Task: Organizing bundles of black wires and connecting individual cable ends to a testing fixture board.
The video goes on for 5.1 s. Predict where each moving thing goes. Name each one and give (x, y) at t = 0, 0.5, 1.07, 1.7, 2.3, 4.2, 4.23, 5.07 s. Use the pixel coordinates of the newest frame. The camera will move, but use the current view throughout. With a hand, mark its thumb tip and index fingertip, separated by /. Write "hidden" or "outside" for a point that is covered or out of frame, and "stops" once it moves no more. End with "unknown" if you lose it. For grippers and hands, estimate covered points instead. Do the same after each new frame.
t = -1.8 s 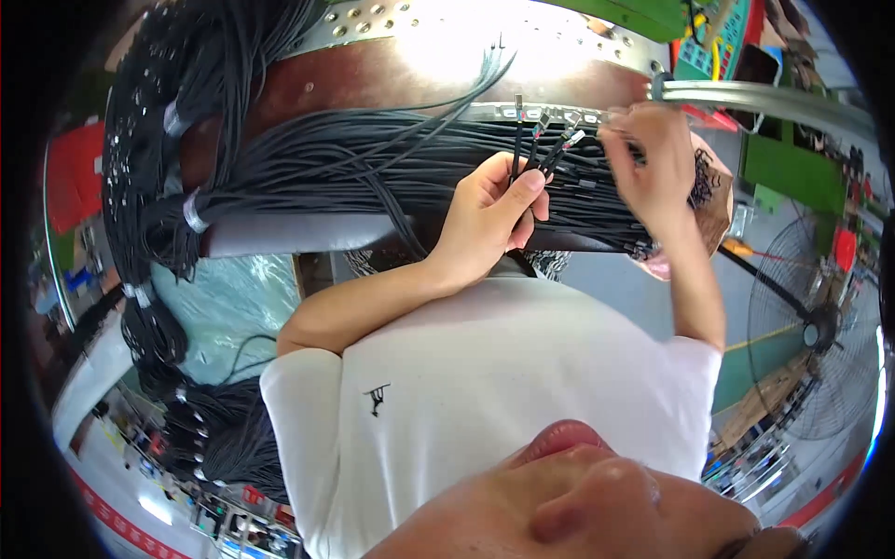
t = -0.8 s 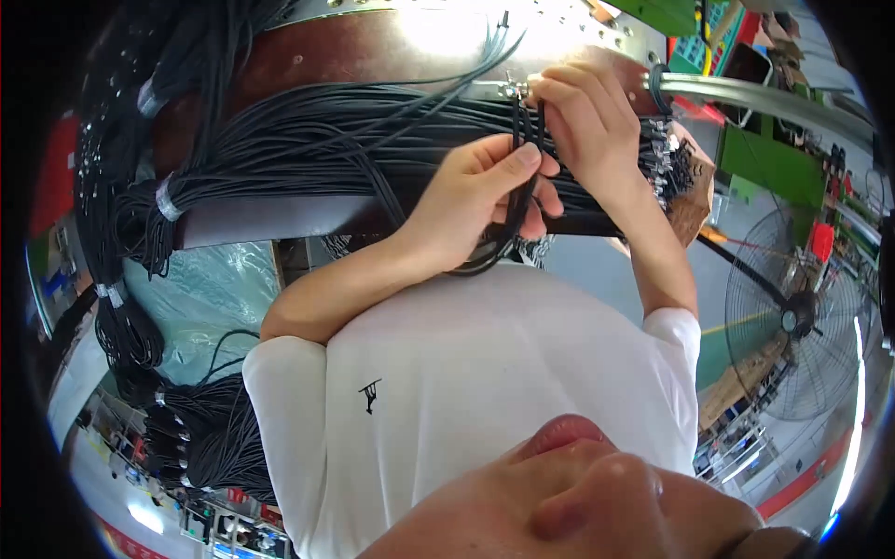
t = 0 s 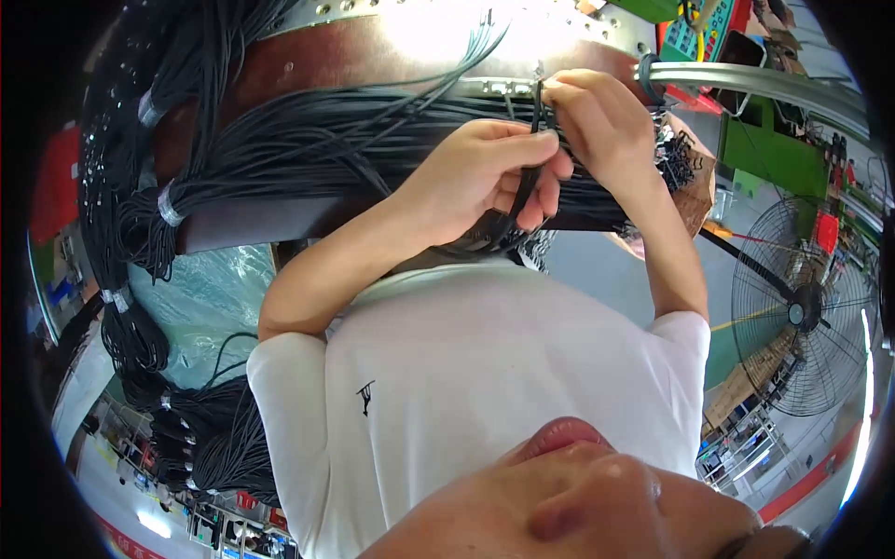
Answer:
bunch of four black cables: (447, 80) (447, 80) (447, 80) (455, 80) (457, 64) hidden hidden hidden
bunch of four black cables: (526, 189) (535, 187) (554, 176) (554, 176) (554, 176) (490, 70) stops
left hand: (545, 141)/(561, 176) (563, 148)/(578, 196) (405, 21)/(409, 18) outside outside outside outside (353, 19)/outside
right hand: (565, 103)/(561, 91) (575, 105)/(576, 92) (589, 106)/(583, 94) (617, 57)/(604, 44) outside outside outside (659, 73)/(661, 39)

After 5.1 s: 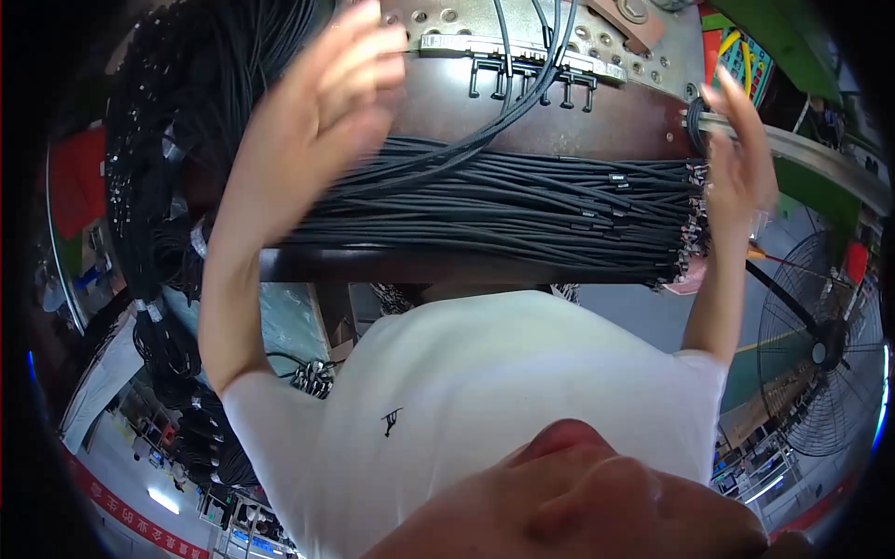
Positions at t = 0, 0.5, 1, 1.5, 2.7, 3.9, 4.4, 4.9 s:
slotted metal fixture bar: (524, 55) (524, 55) (524, 55) (524, 55) (513, 29) (563, 137) stops
bunch of four black cables: hidden hidden hidden hidden (631, 199) (513, 232) (522, 240) (546, 247)
left hand: (369, 68)/(400, 31) (372, 250)/(365, 230) (365, 243)/(360, 230) (564, 314)/(604, 244) (679, 239)/(638, 198) (511, 202)/(538, 236) (526, 210)/(574, 235) (555, 208)/(583, 227)
right hand: (716, 118)/(720, 78) (620, 261)/(630, 240) (625, 251)/(628, 233) (646, 124)/(652, 93) (561, 38)/(558, 30) (530, 144)/(531, 128) (569, 146)/(565, 133) (613, 144)/(609, 133)

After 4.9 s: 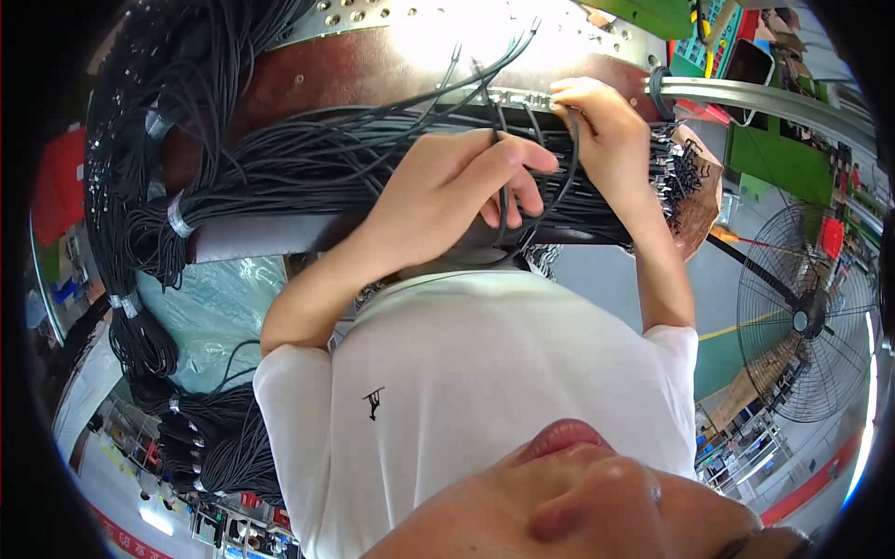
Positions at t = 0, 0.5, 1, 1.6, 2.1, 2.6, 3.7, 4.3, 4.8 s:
bunch of four black cables: (454, 91) (454, 91) (454, 91) (454, 69) (465, 81) (415, 103) hidden hidden hidden
bunch of four black cables: (515, 196) (530, 195) (543, 187) (543, 187) (543, 187) (543, 187) (499, 54) (489, 77) (495, 72)
left hand: (518, 140)/(546, 167) (570, 156)/(549, 209) (445, 64)/(462, 88) outside/(527, 3) outside outside/(510, 1) outside outside outside
right hand: (570, 104)/(566, 93) (571, 111)/(565, 93) (584, 115)/(584, 109) (579, 114)/(583, 104) outside outside outside outside outside

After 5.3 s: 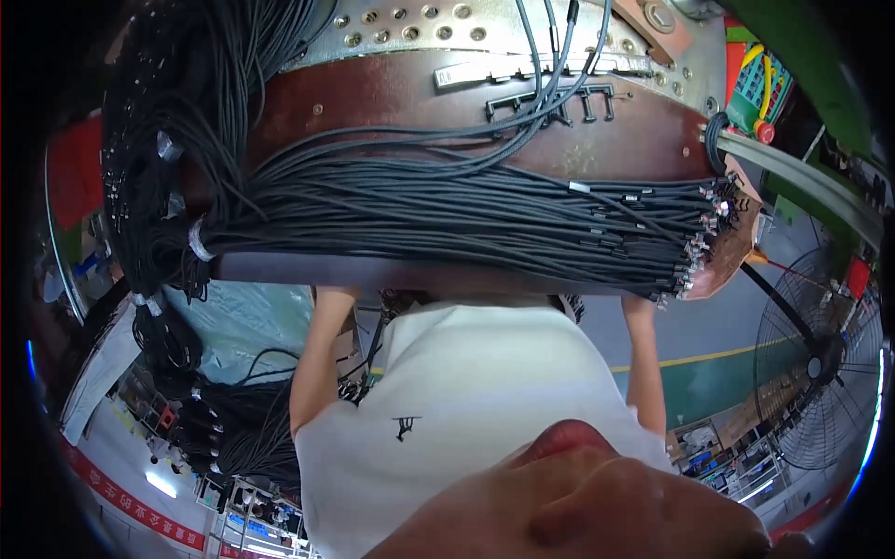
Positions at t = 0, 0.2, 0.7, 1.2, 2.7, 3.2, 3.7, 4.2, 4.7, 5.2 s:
slotted metal fixture bar: (543, 67) (543, 67) (543, 67) (543, 67) (568, 149) stops
bunch of four black cables: hidden hidden hidden hidden (569, 228) (524, 240) (475, 244) (528, 233) (541, 252) (536, 257)
left hand: (366, 266)/(358, 248) (367, 247)/(358, 225) (368, 229)/(363, 213) (534, 296)/(571, 240) (579, 238)/(596, 239) (524, 197)/(555, 207) (488, 233)/(529, 229) (532, 231)/(560, 254) (571, 218)/(565, 250) (568, 228)/(562, 263)
right hand: (624, 271)/(637, 250) (613, 261)/(626, 241) (621, 253)/(624, 233) (673, 150)/(674, 124) (630, 160)/(626, 137) (586, 201)/(576, 180) (583, 169)/(562, 146) (587, 151)/(566, 122) (575, 201)/(571, 180) (570, 210)/(566, 189)

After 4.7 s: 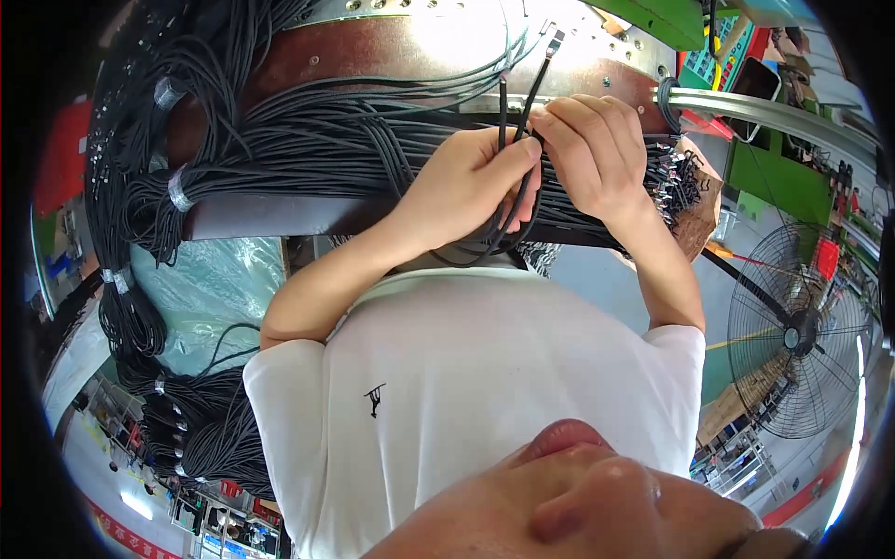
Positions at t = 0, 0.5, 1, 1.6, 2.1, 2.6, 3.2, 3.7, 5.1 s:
bunch of four black cables: (473, 81) (473, 81) (473, 81) (473, 81) (473, 81) (473, 81) (473, 81) (473, 81) (510, 53)
bunch of four black cables: (515, 182) (510, 186) (517, 171) (528, 179) (544, 175) (491, 198) (542, 198) (535, 195) (560, 176)
left hand: (542, 144)/(538, 181) (540, 153)/(536, 192) (545, 166)/(533, 199) (554, 164)/(556, 189) (547, 178)/(548, 210) (506, 150)/(558, 178) (556, 184)/(577, 207) (575, 152)/(551, 212) outside
right hand: (544, 137)/(540, 110) (540, 144)/(536, 119) (554, 147)/(549, 125) (565, 150)/(560, 134) (575, 123)/(579, 119) (557, 109)/(550, 100) (568, 97)/(580, 81) (587, 129)/(581, 114) (602, 127)/(607, 118)

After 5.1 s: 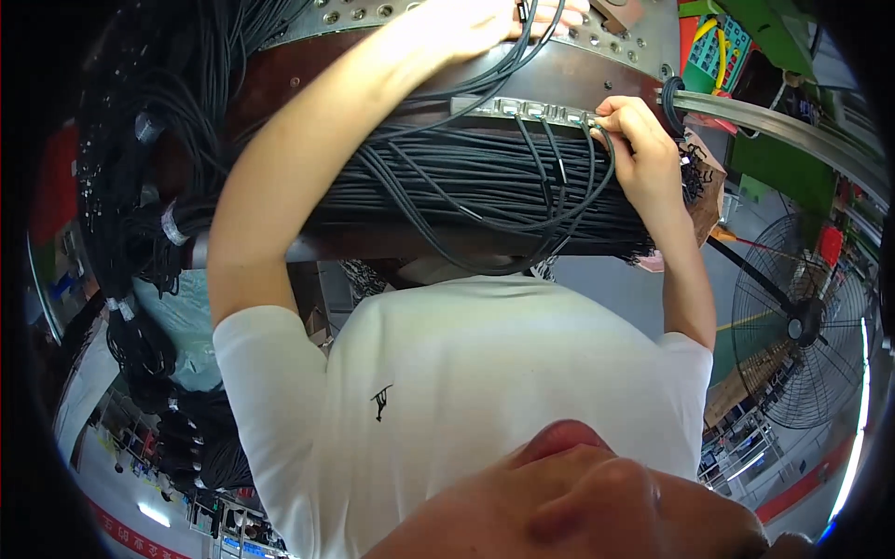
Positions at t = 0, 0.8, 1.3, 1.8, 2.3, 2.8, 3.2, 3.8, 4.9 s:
slotted metal fixture bar: hidden outside (496, 33) stops
bunch of four black cables: (503, 59) (374, 114) hidden hidden hidden hidden hidden hidden hidden
bunch of four black cables: (562, 193) (562, 193) (528, 209) (492, 69) (511, 75) (516, 72) (520, 70) (523, 71) (510, 71)
left hand: outside (385, 51)/(387, 110) (309, 77)/(338, 120) outside outside outside outside outside (362, 284)/(364, 272)
right hand: (603, 131)/(608, 122) outside (545, 126)/(543, 99) outside outside outside outside outside (708, 226)/(724, 212)

